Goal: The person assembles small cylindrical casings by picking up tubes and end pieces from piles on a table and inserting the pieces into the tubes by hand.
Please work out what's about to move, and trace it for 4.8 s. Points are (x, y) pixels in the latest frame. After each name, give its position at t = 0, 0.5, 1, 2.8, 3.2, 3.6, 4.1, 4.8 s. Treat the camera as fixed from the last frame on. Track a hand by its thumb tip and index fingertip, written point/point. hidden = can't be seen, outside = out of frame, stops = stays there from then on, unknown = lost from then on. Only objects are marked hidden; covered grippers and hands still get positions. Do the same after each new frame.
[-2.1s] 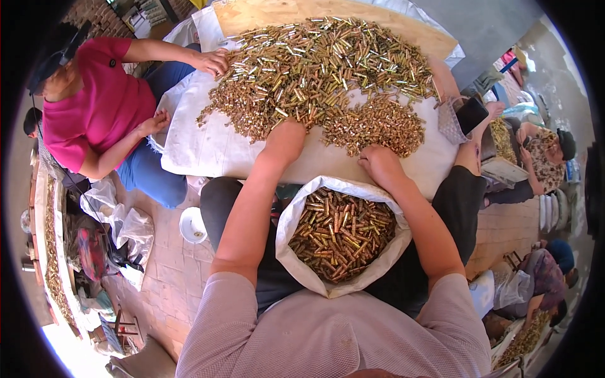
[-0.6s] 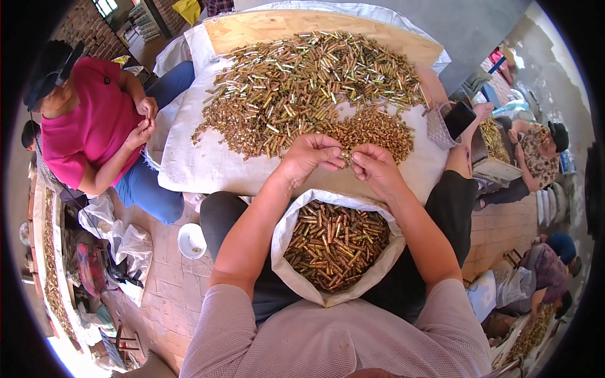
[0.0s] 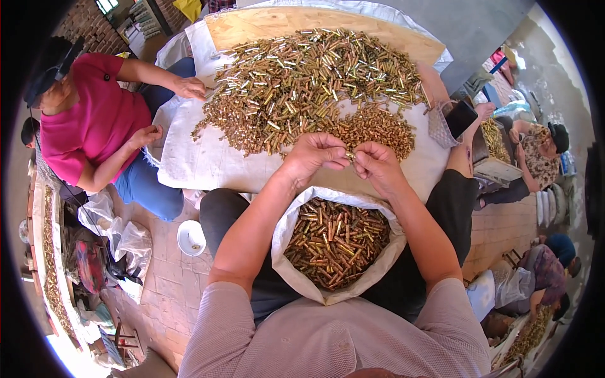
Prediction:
brass tube: hidden hidden hidden hidden hidden hidden (339, 141) (365, 156)
left hand: (343, 150)/(344, 147) (342, 143)/(344, 142) (310, 138)/(310, 136) (333, 119)/(326, 111) (331, 136)/(328, 129) (339, 156)/(341, 147) (341, 147)/(345, 137) (358, 158)/(364, 152)
right hand: (359, 153)/(356, 154) (364, 151)/(362, 151) (352, 168)/(351, 166) (379, 162)/(383, 161) (380, 160)/(384, 160) (379, 161)/(383, 161) (376, 162)/(378, 162) (381, 148)/(376, 150)

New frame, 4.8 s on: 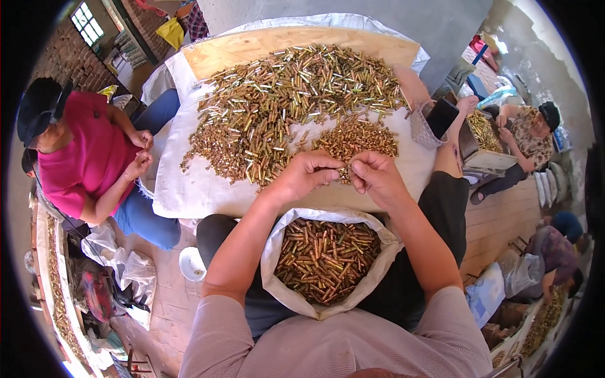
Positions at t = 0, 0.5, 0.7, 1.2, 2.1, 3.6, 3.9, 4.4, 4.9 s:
left hand: (337, 175)/(342, 167) (340, 175)/(342, 170) (341, 173)/(342, 170) (341, 174)/(342, 172) (313, 153)/(314, 147) (284, 166)/(284, 162) (282, 185)/(281, 177) (291, 174)/(291, 168) (308, 174)/(312, 169)
right hand: (357, 162)/(353, 164) (355, 165)/(353, 167) (356, 166)/(354, 167) (354, 169)/(353, 172) (343, 255)/(328, 240) (353, 267)/(353, 262) (371, 184)/(371, 181) (364, 184)/(363, 180) (367, 183)/(366, 179)

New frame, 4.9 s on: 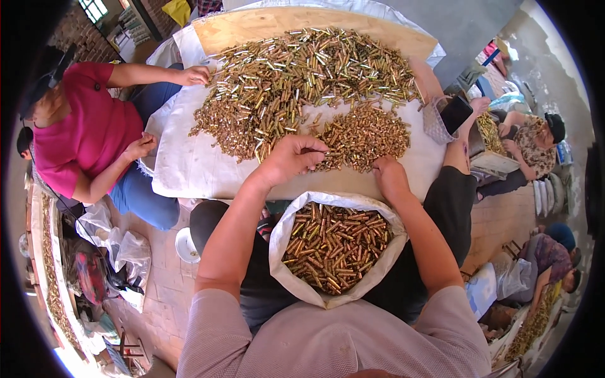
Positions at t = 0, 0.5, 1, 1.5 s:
brass tube: (320, 153) (344, 161) (354, 167) hidden
left hand: (322, 156)/(326, 151) (339, 162)/(345, 158) (350, 168)/(354, 165) (354, 169)/(356, 167)
right hand: (377, 171)/(376, 167) (368, 160)/(363, 160) stops

